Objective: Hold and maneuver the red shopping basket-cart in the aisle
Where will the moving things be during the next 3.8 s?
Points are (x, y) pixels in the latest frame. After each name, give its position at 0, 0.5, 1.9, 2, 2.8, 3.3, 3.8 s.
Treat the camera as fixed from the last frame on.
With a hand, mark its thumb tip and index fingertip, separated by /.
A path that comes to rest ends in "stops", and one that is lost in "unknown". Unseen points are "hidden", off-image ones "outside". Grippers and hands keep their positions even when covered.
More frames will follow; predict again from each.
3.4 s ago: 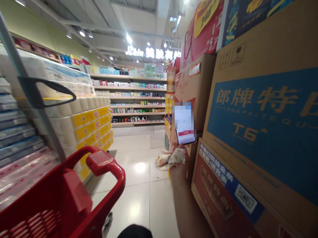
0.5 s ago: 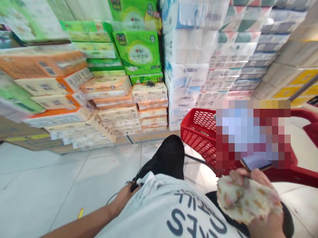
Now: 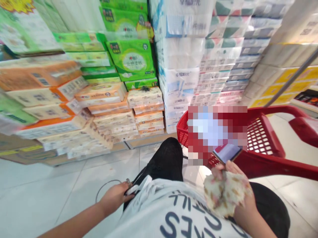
crumpled patterned cloth: hidden (194, 155) (169, 169) (168, 169) (159, 158) (152, 180) (148, 189)
smartphone with lit screen: hidden (195, 127) (161, 144) (160, 144) (131, 143) (116, 131) (112, 130)
white, black and red power bank: hidden (134, 142) (153, 156) stops
black charging cable: (109, 185) (124, 166) (133, 170) (130, 166) (151, 129) (135, 157) (120, 169)
left hand: (134, 195)/(132, 192) (130, 136)/(119, 143) (128, 153)/(126, 149) (134, 154)/(136, 153) (125, 135)/(145, 137) (98, 126)/(129, 121) (87, 124)/(129, 116)

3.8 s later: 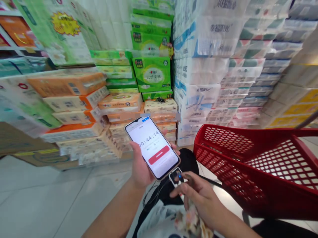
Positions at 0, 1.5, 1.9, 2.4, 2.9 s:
crumpled patterned cloth: (191, 223) (192, 229) (192, 228) (193, 220) (231, 229)
smartphone with lit screen: (152, 146) (152, 144) (152, 144) (157, 143) (155, 148)
black charging cable: (155, 192) (162, 194) (163, 193) (164, 192) (155, 191)
left hand: (132, 140)/(166, 132) (129, 136)/(166, 127) (128, 142)/(166, 128) (138, 145)/(171, 135) (145, 143)/(163, 142)
right hand: (181, 184)/(175, 183) (180, 177)/(178, 184) (178, 175)/(176, 184) (180, 170)/(177, 177) (207, 196)/(207, 200)

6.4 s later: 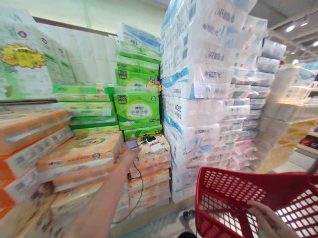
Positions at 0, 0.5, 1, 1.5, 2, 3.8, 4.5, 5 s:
red shopping basket-cart: (258, 205) (258, 205) (281, 220) outside outside outside outside outside
black charging cable: (139, 188) (141, 190) (128, 192) stops
left hand: (141, 148)/(123, 145) (142, 149)/(124, 146) (168, 164)/(160, 153) (241, 225)/(240, 235) outside outside outside outside

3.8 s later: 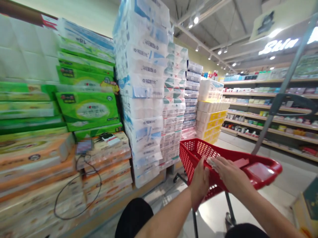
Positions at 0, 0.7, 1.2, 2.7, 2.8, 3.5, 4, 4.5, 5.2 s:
red shopping basket-cart: (214, 167) (226, 169) (224, 173) (190, 172) (187, 173) (187, 179) (187, 180) (188, 179) (184, 177)
crumpled patterned cloth: (211, 162) (230, 163) (218, 169) (181, 173) (177, 175) (191, 172) (180, 173) (166, 175) (164, 164)
left hand: (208, 169)/(205, 157) (214, 168)/(212, 164) (204, 162)/(199, 167) (166, 164)/(161, 170) (163, 165)/(159, 172) (166, 170)/(163, 175) (167, 170)/(164, 175) (162, 166)/(163, 163) (159, 168)/(159, 168)
right hand: (218, 169)/(209, 163) (231, 164)/(225, 159) (226, 174)/(220, 169) (186, 185)/(179, 175) (183, 188)/(176, 176) (196, 179)/(189, 170) (183, 175)/(181, 175) (169, 179)/(165, 169) (196, 184)/(201, 190)

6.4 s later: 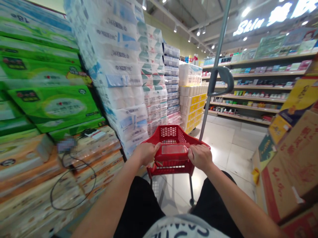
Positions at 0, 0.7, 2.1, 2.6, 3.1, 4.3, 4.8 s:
left hand: (160, 144)/(154, 151) (158, 150)/(155, 151) (160, 147)/(157, 151) (164, 146)/(161, 148) (162, 148)/(160, 149) (165, 147)/(160, 153) (165, 149)/(162, 151)
right hand: (189, 149)/(191, 153) (191, 149)/(192, 154) (192, 150)/(193, 154) (195, 146)/(196, 151) (197, 146)/(197, 150) stops

